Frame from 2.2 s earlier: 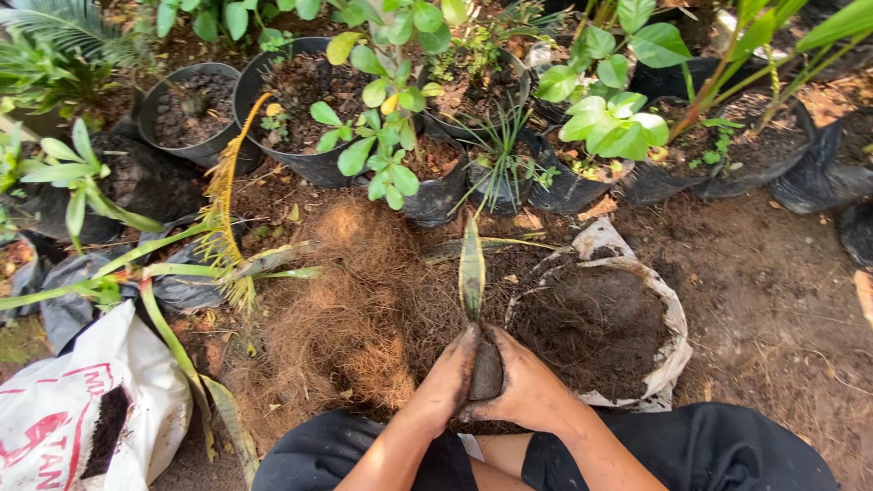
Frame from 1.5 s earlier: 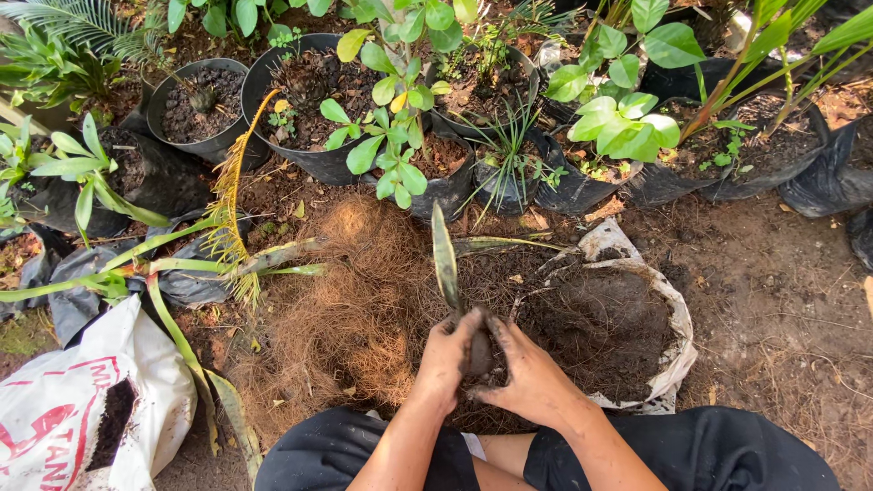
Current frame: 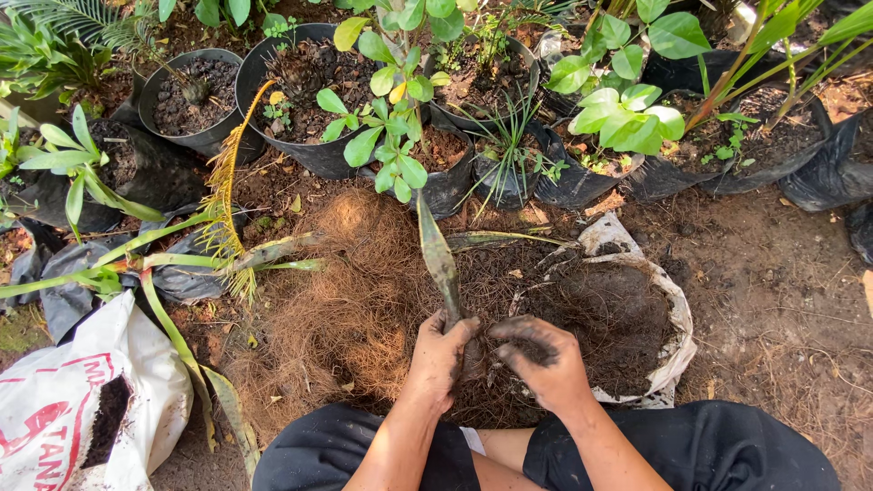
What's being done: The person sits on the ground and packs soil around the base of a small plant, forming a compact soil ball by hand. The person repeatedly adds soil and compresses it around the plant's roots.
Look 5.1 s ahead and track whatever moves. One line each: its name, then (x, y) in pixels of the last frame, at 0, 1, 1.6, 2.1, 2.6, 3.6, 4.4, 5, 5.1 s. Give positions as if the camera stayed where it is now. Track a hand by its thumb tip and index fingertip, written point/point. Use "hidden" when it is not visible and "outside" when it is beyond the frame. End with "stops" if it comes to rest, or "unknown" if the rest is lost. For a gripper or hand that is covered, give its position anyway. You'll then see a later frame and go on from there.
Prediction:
snake plant with soil ball: (453, 307) (453, 297) (507, 311) (501, 306) (446, 311) (474, 313) (486, 339) (461, 316) (476, 323)
left hand: (476, 319)/(471, 324) (462, 304)/(464, 307) (468, 304)/(495, 295) (495, 313)/(489, 294) (474, 312)/(472, 313) (444, 300)/(475, 301) (474, 310)/(499, 303) (474, 303)/(485, 319) (467, 309)/(486, 316)
right hand: (499, 352)/(496, 336) (493, 356)/(484, 311) (481, 345)/(494, 300) (490, 352)/(493, 314) (516, 327)/(509, 302) (492, 343)/(499, 299) (512, 333)/(492, 322) (476, 373)/(478, 320) (468, 394)/(485, 298)

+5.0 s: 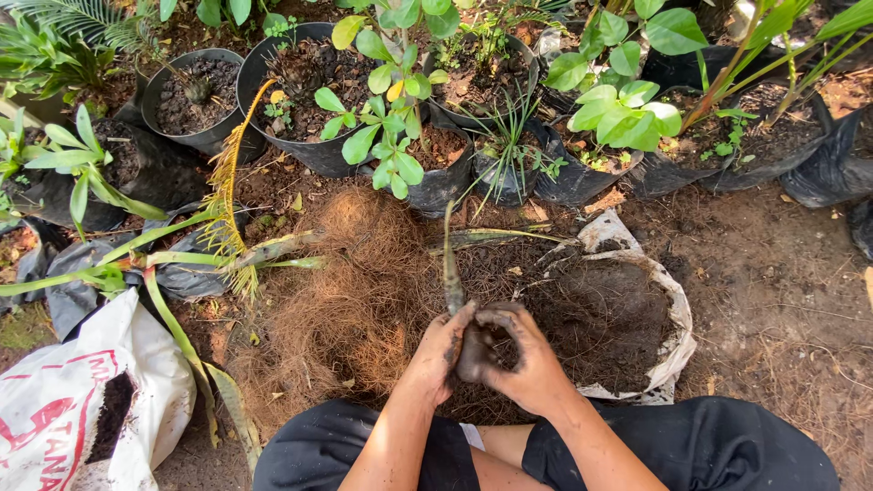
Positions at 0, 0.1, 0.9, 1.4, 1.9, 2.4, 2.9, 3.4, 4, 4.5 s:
snake plant with soil ball: (460, 312) (474, 319) (476, 316) (499, 312) (492, 316) (466, 327) (475, 314) (464, 301) (504, 308) (446, 297)
left hand: (473, 300)/(484, 316) (466, 306)/(485, 313) (505, 344)/(498, 322) (514, 341)/(491, 313) (509, 342)/(487, 323) (462, 303)/(476, 311) (478, 310)/(489, 297) (470, 310)/(469, 293) (483, 310)/(490, 308) (465, 308)/(468, 312)
right hand: (475, 369)/(477, 316) (467, 390)/(484, 294) (474, 378)/(489, 302) (483, 358)/(514, 301) (485, 360)/(507, 317) (465, 381)/(480, 323) (495, 351)/(503, 320) (501, 330)/(504, 304) (503, 328)/(493, 320) (490, 346)/(489, 312)

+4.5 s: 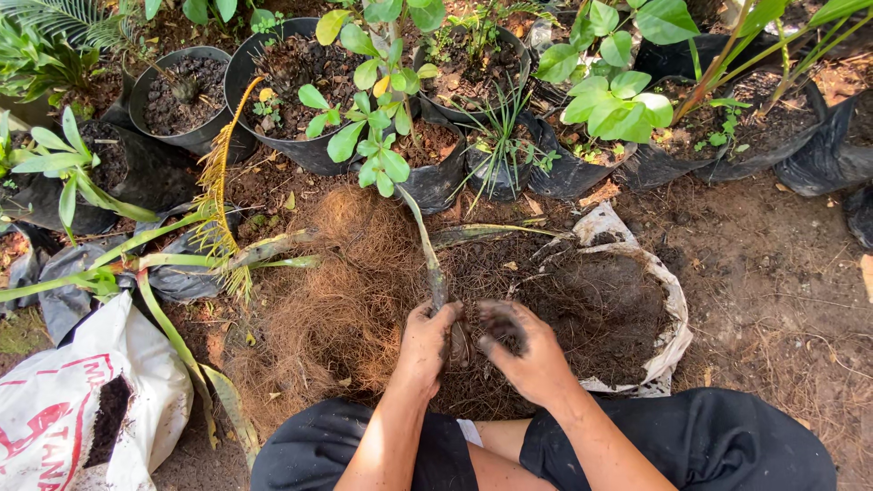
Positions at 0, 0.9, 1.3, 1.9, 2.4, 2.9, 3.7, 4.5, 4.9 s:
snake plant with soil ball: (439, 296) (461, 289) (468, 291) (462, 290) (450, 302) (484, 306) (493, 304) (479, 310) (482, 315)
clump of dark fibrous soil: hidden (571, 302) (540, 315) (510, 325) (476, 351) hidden hidden hidden hidden
left hand: (458, 306)/(462, 310) (468, 312)/(449, 294) (502, 333)/(485, 306) (469, 309)/(470, 284) (431, 292)/(437, 279) (459, 305)/(477, 314) (499, 338)/(466, 294) (487, 326)/(489, 321) (480, 324)/(480, 302)
right hand: (484, 344)/(483, 310) (552, 326)/(561, 305) (541, 307)/(547, 290) (533, 323)/(530, 308) (468, 381)/(457, 342) (474, 338)/(504, 294) (506, 320)/(505, 306) (507, 322)/(510, 302) (519, 321)/(507, 301)

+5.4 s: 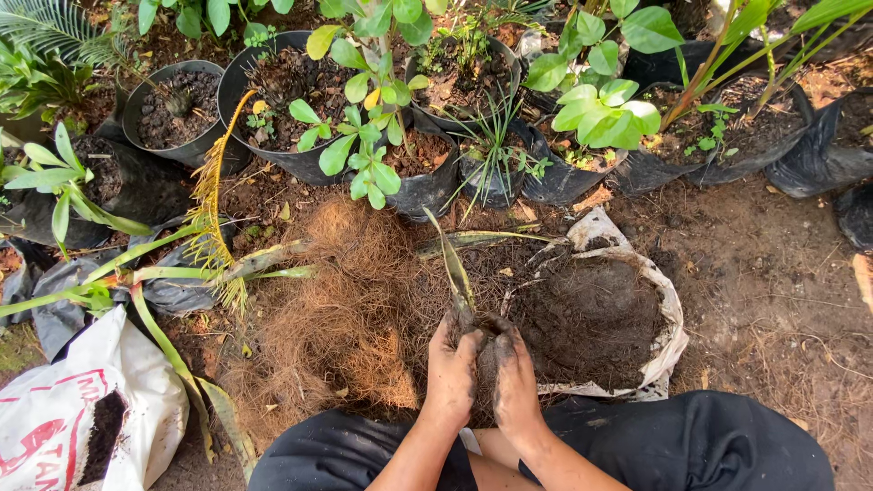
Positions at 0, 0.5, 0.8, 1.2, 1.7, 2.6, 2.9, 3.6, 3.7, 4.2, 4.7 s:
left hand: (481, 331)/(480, 314) (472, 337)/(470, 305) (464, 321)/(450, 288) (477, 323)/(468, 295) (481, 321)/(477, 306) (479, 319)/(470, 316) (489, 333)/(481, 313) (497, 332)/(477, 302) (480, 318)/(477, 307) (482, 344)/(485, 341) (479, 330)/(479, 303)
right hand: (505, 334)/(485, 318) (516, 326)/(491, 315) (489, 337)/(477, 321) (479, 336)/(484, 326) (477, 373)/(493, 307) (464, 387)/(500, 283) (463, 390)/(489, 284) (482, 362)/(503, 285) (466, 378)/(480, 296) (485, 367)/(484, 330) (511, 339)/(487, 311)

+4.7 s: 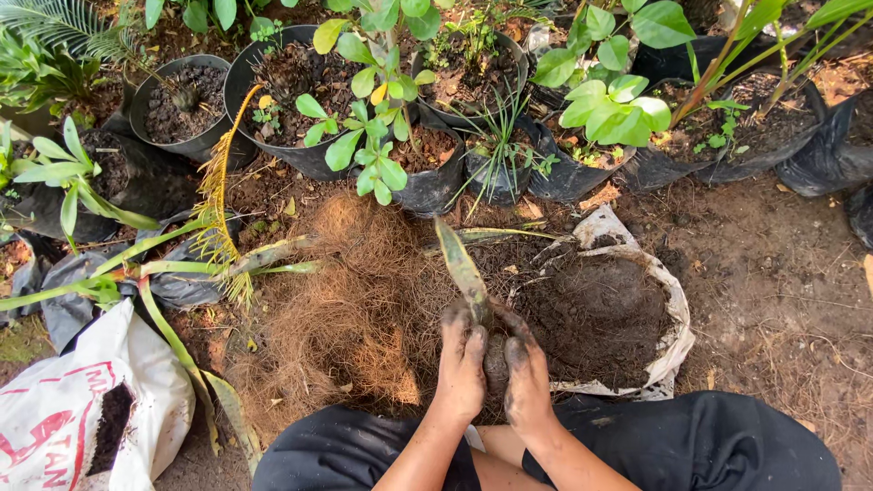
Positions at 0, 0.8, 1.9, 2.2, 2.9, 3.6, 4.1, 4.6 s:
snake plant with soil ball: (486, 325) (462, 316) (487, 322) (472, 329) (479, 324) (505, 316) (482, 321) (492, 309)
left hand: (482, 330)/(482, 303) (470, 324)/(472, 314) (479, 326)/(487, 317) (482, 328)/(478, 315) (454, 322)/(477, 315) (492, 331)/(482, 301) (484, 325)/(486, 326) (483, 332)/(491, 308)
right hand: (514, 340)/(490, 311) (469, 354)/(475, 313) (490, 368)/(499, 312) (502, 361)/(500, 313) (508, 333)/(491, 313) (522, 317)/(513, 318) (482, 345)/(489, 308) (504, 345)/(499, 312)

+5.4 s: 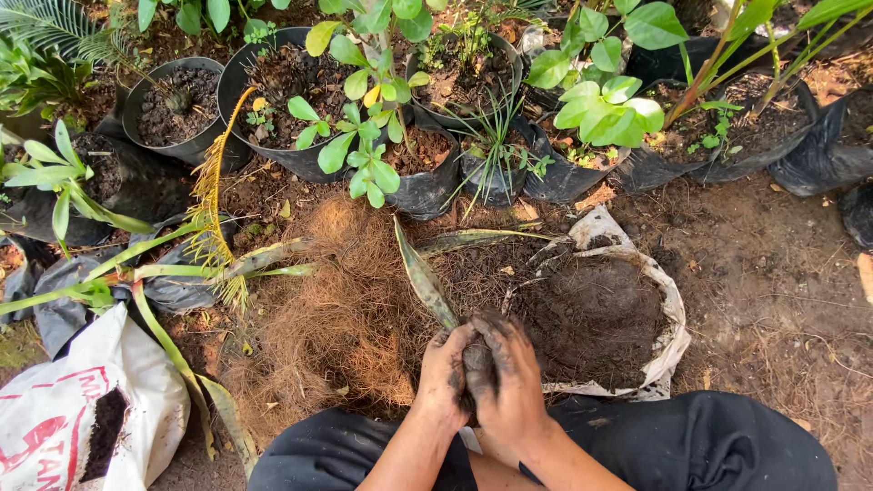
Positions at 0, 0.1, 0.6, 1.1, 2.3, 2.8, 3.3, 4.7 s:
snake plant with soil ball: (465, 338) (464, 344) (475, 331) (465, 329) (490, 328) (489, 329) stops
left hand: (469, 327)/(476, 329) (471, 332)/(478, 333) (445, 315)/(483, 313) (462, 320)/(471, 311) (483, 331)/(494, 334) (499, 349)/(490, 324) (456, 318)/(463, 306) (444, 319)/(456, 292)
right hand: (478, 362)/(481, 325) (472, 369)/(481, 329) (464, 361)/(477, 334) (489, 358)/(479, 325) (512, 345)/(509, 328) (531, 323)/(531, 308) (490, 340)/(492, 313) (475, 346)/(478, 327)

